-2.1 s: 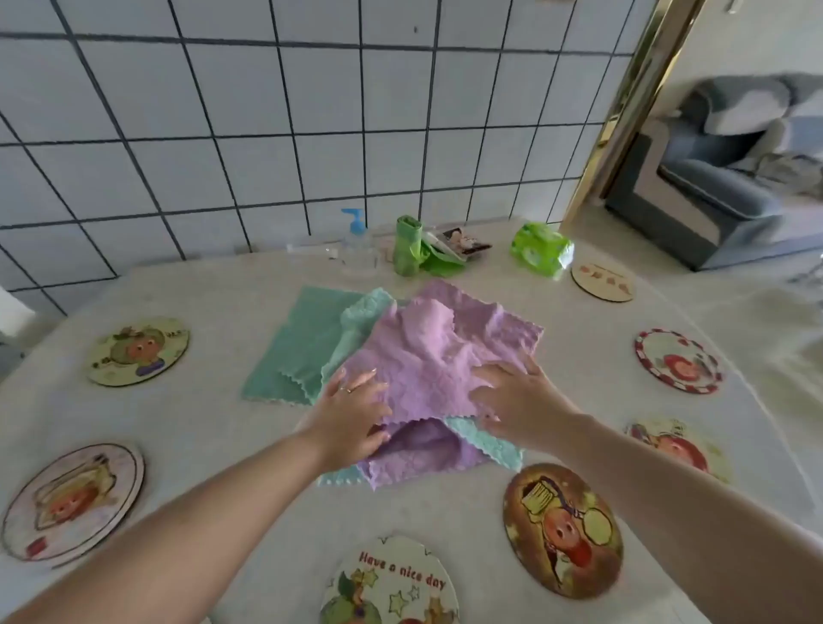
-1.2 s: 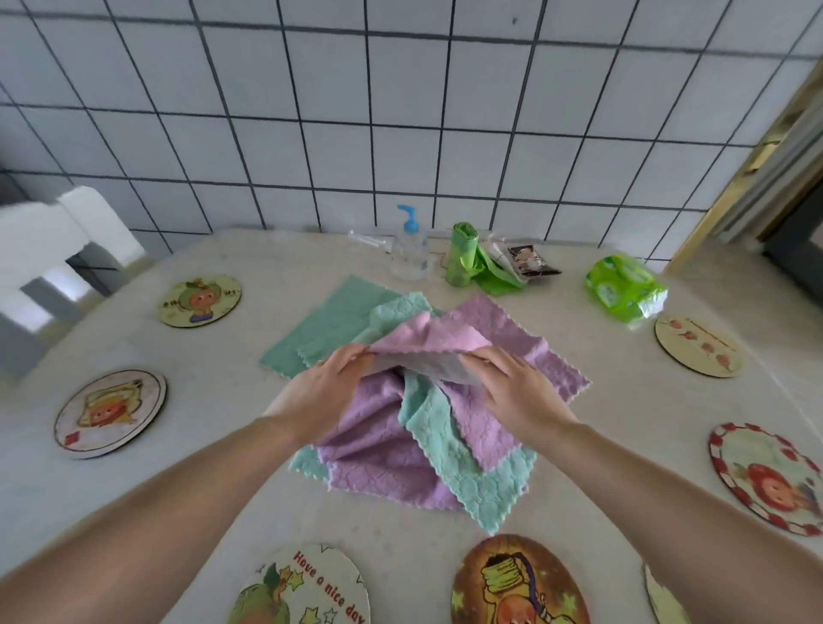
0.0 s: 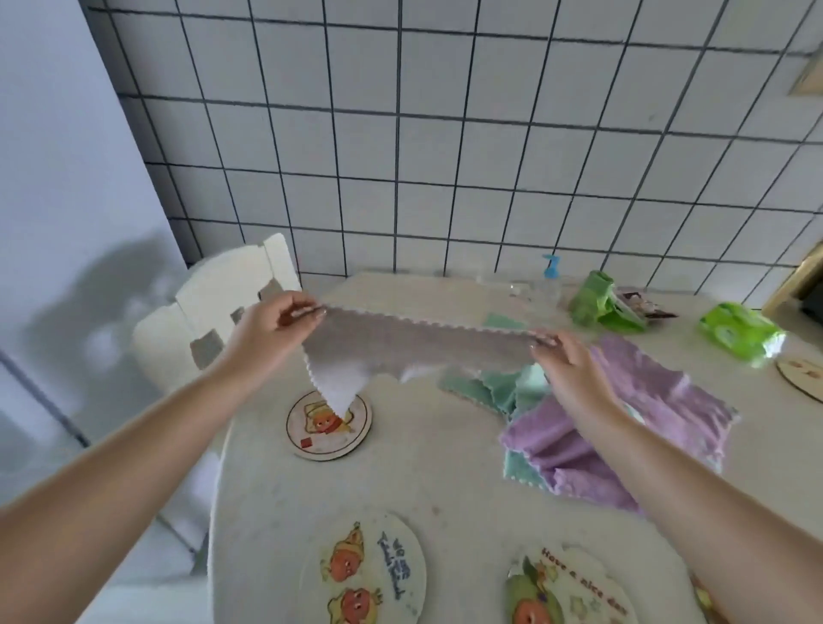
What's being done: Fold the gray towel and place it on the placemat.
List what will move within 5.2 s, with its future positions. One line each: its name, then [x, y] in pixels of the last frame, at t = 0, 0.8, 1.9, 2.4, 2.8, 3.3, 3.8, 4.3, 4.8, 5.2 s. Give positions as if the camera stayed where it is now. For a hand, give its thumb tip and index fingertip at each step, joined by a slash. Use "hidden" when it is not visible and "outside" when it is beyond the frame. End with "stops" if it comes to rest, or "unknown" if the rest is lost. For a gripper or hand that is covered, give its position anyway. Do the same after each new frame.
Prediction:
gray and purple towel: [411, 350] [394, 521] [395, 499] [396, 498] [393, 504] [385, 498] [397, 488] [400, 509] [387, 509] [386, 505]
left hand: [326, 312]/[327, 306] [319, 491]/[318, 502] [330, 471]/[328, 451] [370, 534]/[369, 535] [325, 541]/[323, 542] [396, 539]/[401, 536] [383, 516]/[386, 519] [346, 465]/[360, 461] [363, 490]/[365, 445] [339, 523]/[354, 509]
right hand: [530, 340]/[524, 332] [487, 504]/[486, 511] [471, 478]/[474, 464] [420, 547]/[422, 546] [465, 540]/[466, 538] [403, 460]/[401, 461] [422, 450]/[426, 449] [436, 467]/[428, 444] [427, 505]/[419, 465] [426, 538]/[411, 521]

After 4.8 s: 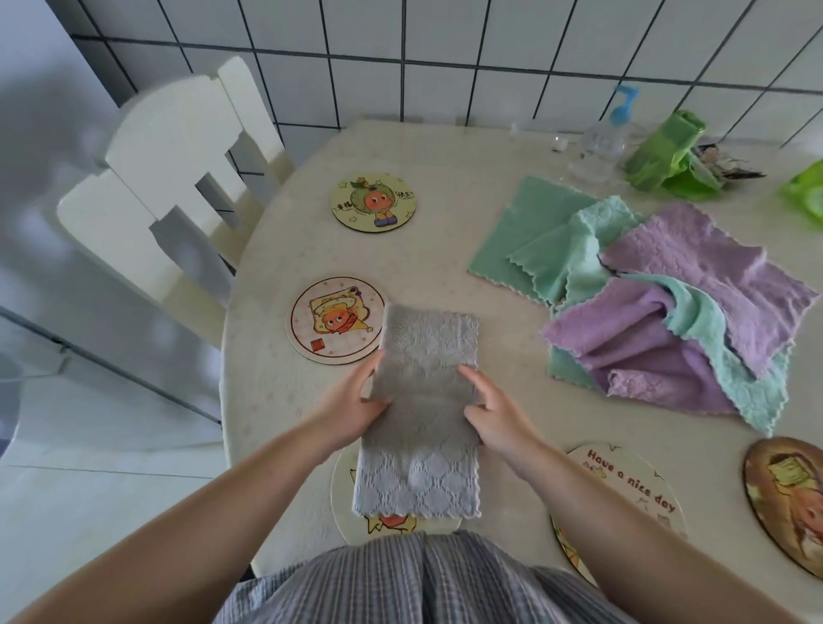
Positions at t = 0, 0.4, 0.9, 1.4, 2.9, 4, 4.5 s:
gray and purple towel: [422, 412] [422, 412] [422, 429] [433, 360] [436, 373] [376, 186] [376, 192]
left hand: [394, 395]/[391, 344] [370, 431]/[386, 415] [367, 453]/[385, 436] [388, 359]/[392, 366] [399, 366]/[378, 345] [339, 189]/[349, 175] [360, 203]/[359, 197]
right hand: [466, 407]/[454, 362] [468, 442]/[452, 426] [473, 476]/[451, 458] [475, 372]/[470, 378] [472, 376]/[470, 383] [406, 194]/[395, 177] [400, 213]/[394, 198]

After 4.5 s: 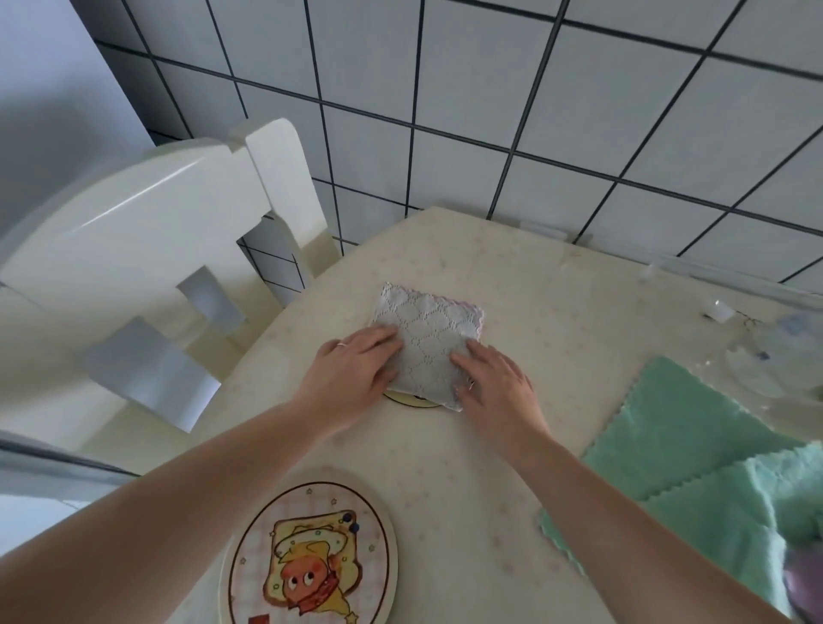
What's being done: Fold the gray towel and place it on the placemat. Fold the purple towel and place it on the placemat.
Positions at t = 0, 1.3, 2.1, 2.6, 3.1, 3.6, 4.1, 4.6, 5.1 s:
gray and purple towel: [808, 582] [808, 582] outside outside [648, 506] outside outside outside outside
left hand: [397, 366]/[402, 337] outside outside unknown
right hand: [455, 380]/[451, 348] outside outside unknown

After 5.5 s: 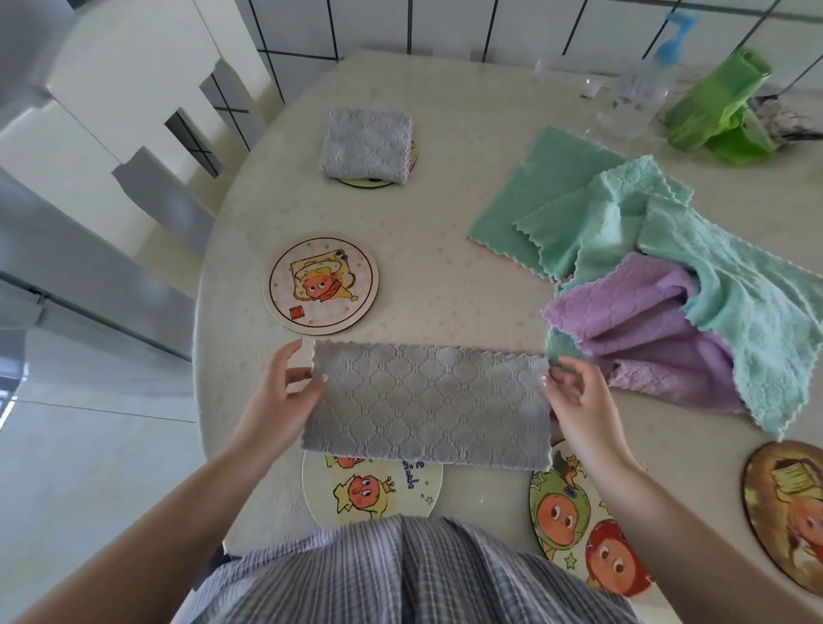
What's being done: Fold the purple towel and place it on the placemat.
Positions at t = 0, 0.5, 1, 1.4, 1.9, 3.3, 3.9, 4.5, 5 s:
gray and purple towel: [428, 404] [432, 402] [431, 399] [431, 399] [420, 395] [437, 363] [431, 375] [424, 406] [416, 417]
left hand: [325, 367]/[303, 335] [334, 420]/[332, 376] [397, 423]/[404, 381] [419, 422]/[402, 367] [423, 463]/[427, 460] [402, 357]/[393, 297] [374, 404]/[378, 395] [375, 447]/[386, 424] [340, 481]/[367, 451]
right hand: [541, 376]/[553, 359] [541, 408]/[533, 376] [478, 417]/[467, 378] [459, 422]/[475, 374] [432, 345]/[422, 345] [485, 363]/[483, 303] [465, 409]/[482, 361] [479, 449]/[466, 418] [477, 502]/[458, 474]

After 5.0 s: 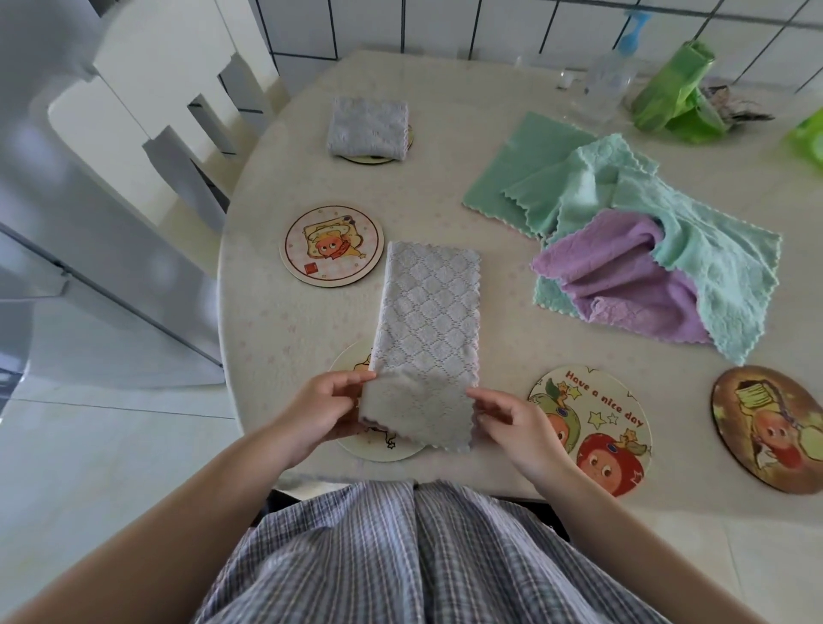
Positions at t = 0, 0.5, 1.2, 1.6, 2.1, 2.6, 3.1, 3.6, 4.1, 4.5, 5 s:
gray and purple towel: [424, 345] [435, 291] [438, 283] [437, 284] [433, 286] [431, 289] [365, 227] [334, 236] [340, 236] [332, 239] [332, 239]
left hand: [357, 404]/[381, 378] [388, 298]/[390, 307] [411, 270]/[402, 240] [405, 277]/[400, 242] [431, 291]/[418, 256] [390, 293]/[395, 267] [314, 232]/[323, 207] [280, 244]/[293, 220] [327, 258]/[320, 231] [368, 228]/[376, 221] [566, 257]/[571, 255]
right hand: [480, 418]/[463, 390] [479, 320]/[478, 316] [471, 273]/[481, 242] [472, 274]/[472, 243] [436, 299]/[445, 261] [463, 291]/[475, 273] [405, 235]/[410, 226] [364, 244]/[359, 227] [361, 264]/[356, 229] [420, 234]/[411, 228] [636, 279]/[631, 271]

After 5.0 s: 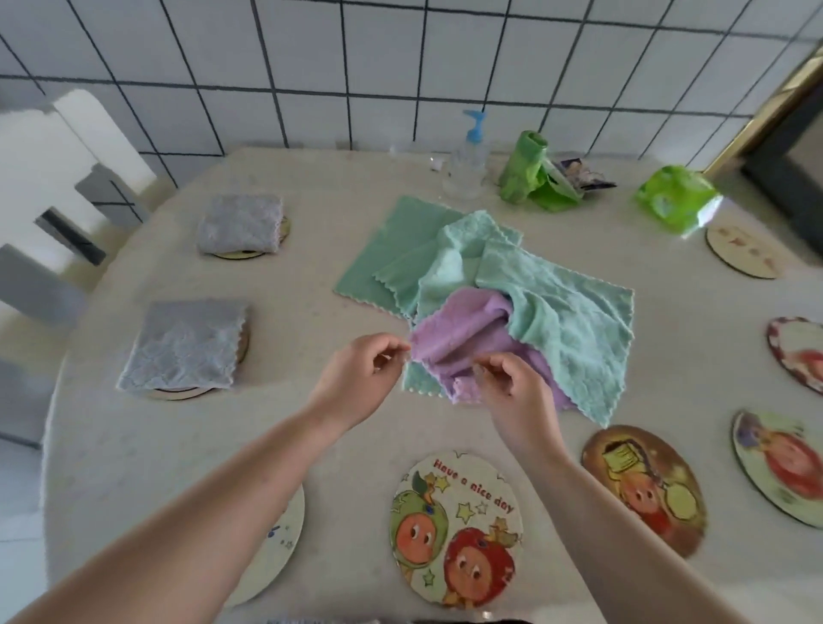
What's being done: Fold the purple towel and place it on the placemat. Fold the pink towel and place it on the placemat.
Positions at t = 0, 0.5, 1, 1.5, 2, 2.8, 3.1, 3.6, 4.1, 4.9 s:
pink and green towel: [566, 315] [566, 315] [559, 268] [593, 264] [398, 272] [338, 478] [338, 476] [342, 463] [342, 464] [341, 448]
left hand: [404, 353]/[413, 348] [538, 377]/[543, 358] [570, 276]/[573, 258] [560, 152]/[605, 123] [233, 161]/[254, 144] [206, 510]/[211, 531] [208, 494]/[210, 518] [219, 438]/[228, 426] [223, 426]/[226, 407] [321, 498]/[321, 498]
right hand: [473, 368]/[471, 359] [572, 406]/[552, 372] [626, 305]/[614, 264] [754, 181]/[740, 144] [543, 172]/[524, 151] [416, 487]/[422, 508] [420, 465]/[417, 454] [427, 421]/[427, 427] [420, 418]/[405, 394] [347, 506]/[345, 500]

